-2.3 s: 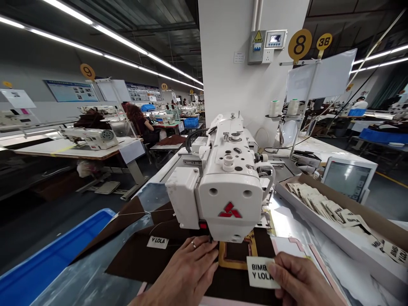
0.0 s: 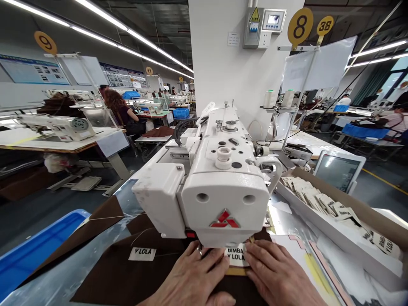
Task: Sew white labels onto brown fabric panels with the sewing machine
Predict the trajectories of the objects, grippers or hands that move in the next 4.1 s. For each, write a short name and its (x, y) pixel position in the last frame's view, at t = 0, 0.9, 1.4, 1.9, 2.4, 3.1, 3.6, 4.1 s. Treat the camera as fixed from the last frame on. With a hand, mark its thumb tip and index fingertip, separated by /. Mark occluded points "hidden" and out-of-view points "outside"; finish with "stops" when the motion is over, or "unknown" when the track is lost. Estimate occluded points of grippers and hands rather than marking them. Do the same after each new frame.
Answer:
white BIMBA Y LOLA label: (237, 254) (238, 254) (228, 255) (227, 256) (226, 253) (227, 256) stops
brown fabric panel: (237, 287) (241, 289) (231, 289) (230, 290) (231, 287) (224, 290) (230, 290) (222, 290)
left hand: (226, 301)/(231, 263) (227, 300)/(237, 271) (214, 295)/(231, 260) (221, 285)/(231, 266) (223, 289)/(232, 274) (203, 288)/(224, 266) (228, 295)/(231, 269) (199, 294)/(218, 263)
right hand: (252, 268)/(243, 256) (250, 243)/(253, 250) (236, 266)/(228, 261) (236, 269)/(228, 261) (234, 275)/(225, 261) (235, 286)/(224, 261) stops

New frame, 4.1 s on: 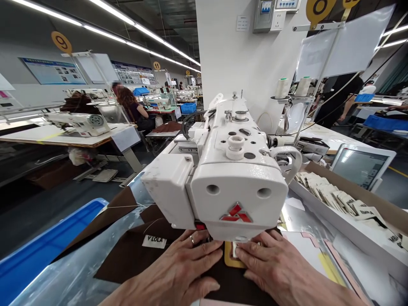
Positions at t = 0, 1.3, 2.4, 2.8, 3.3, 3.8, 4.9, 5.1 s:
white BIMBA Y LOLA label: (237, 249) hidden (224, 248) (225, 247) (229, 245) (223, 245) (221, 237) (223, 233)
brown fabric panel: (231, 279) (233, 259) (220, 281) (222, 280) (228, 277) (230, 279) (235, 270) (239, 265)
left hand: (208, 281)/(226, 254) (214, 261)/(226, 244) (188, 289)/(207, 258) (211, 285)/(214, 260) (220, 290)/(232, 250) (219, 276)/(230, 258) (217, 268)/(231, 263) (217, 250)/(236, 253)
right hand: (243, 274)/(234, 254) (247, 246)/(247, 252) (250, 273)/(238, 251) (240, 263)/(235, 255) (235, 259)/(233, 272) (237, 245)/(236, 255) (325, 282)/(315, 285) outside

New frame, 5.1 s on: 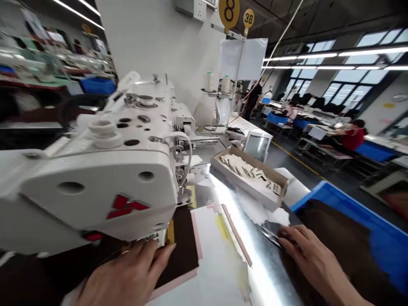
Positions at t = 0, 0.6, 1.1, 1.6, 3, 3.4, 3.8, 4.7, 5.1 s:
white BIMBA Y LOLA label: (150, 238) (153, 243) hidden hidden (158, 248) stops
brown fabric panel: (171, 259) (171, 265) (171, 268) (171, 271) (163, 277) (161, 274) (166, 273) (171, 270) (167, 273)
yellow-handled scissors: (278, 241) (229, 237) (178, 233) (177, 234) (172, 250) (174, 248) (173, 237) (174, 236) (176, 241)
left hand: (142, 258)/(168, 250) (148, 252)/(155, 261) (148, 254)/(160, 252) (153, 258)/(166, 242) (156, 289)/(162, 254) (154, 300)/(166, 244) (154, 303)/(165, 246) (154, 289)/(165, 247) (151, 294)/(167, 246)

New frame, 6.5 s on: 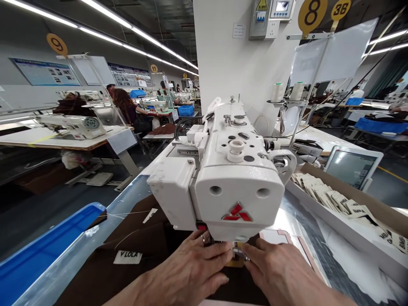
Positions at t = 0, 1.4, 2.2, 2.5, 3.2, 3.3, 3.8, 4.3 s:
brown fabric panel: (237, 279) (235, 281) (236, 278) (235, 277) (234, 273) (235, 271) (235, 258) (231, 258)
yellow-handled scissors: (243, 255) (241, 255) (277, 257) (290, 257) (293, 256) (292, 254) (293, 248) (297, 250)
left hand: (227, 276)/(236, 258) (218, 279)/(233, 260) (218, 280)/(235, 255) (217, 281)/(237, 255) (214, 273)/(235, 252) (214, 271)/(235, 249) (216, 266)/(231, 245) (210, 276)/(221, 250)

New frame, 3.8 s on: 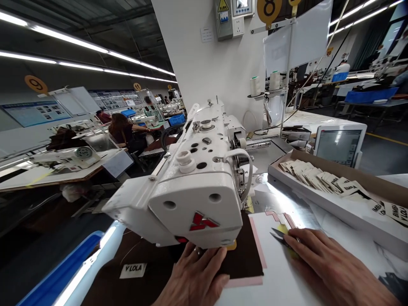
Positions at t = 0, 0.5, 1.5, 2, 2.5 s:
white BIMBA Y LOLA label: hidden hidden (232, 254) outside outside
brown fabric panel: (233, 262) (228, 260) (240, 276) outside outside
brown fabric panel with white label: (126, 277) (126, 277) outside outside outside
yellow-handled scissors: (287, 241) (289, 243) (328, 277) stops
left hand: (215, 274)/(227, 250) (208, 286)/(216, 258) (209, 287)/(212, 300) outside outside
right hand: (295, 258)/(281, 239) (301, 261)/(285, 242) (268, 293)/(266, 291) unknown

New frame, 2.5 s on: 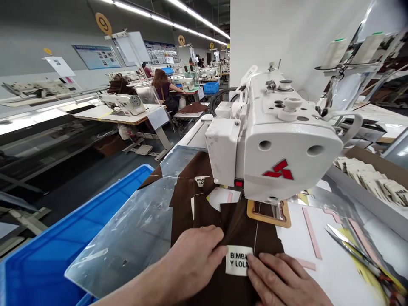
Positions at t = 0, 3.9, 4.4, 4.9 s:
white BIMBA Y LOLA label: (239, 260) (195, 172) stops
brown fabric panel: (236, 253) (191, 176) stops

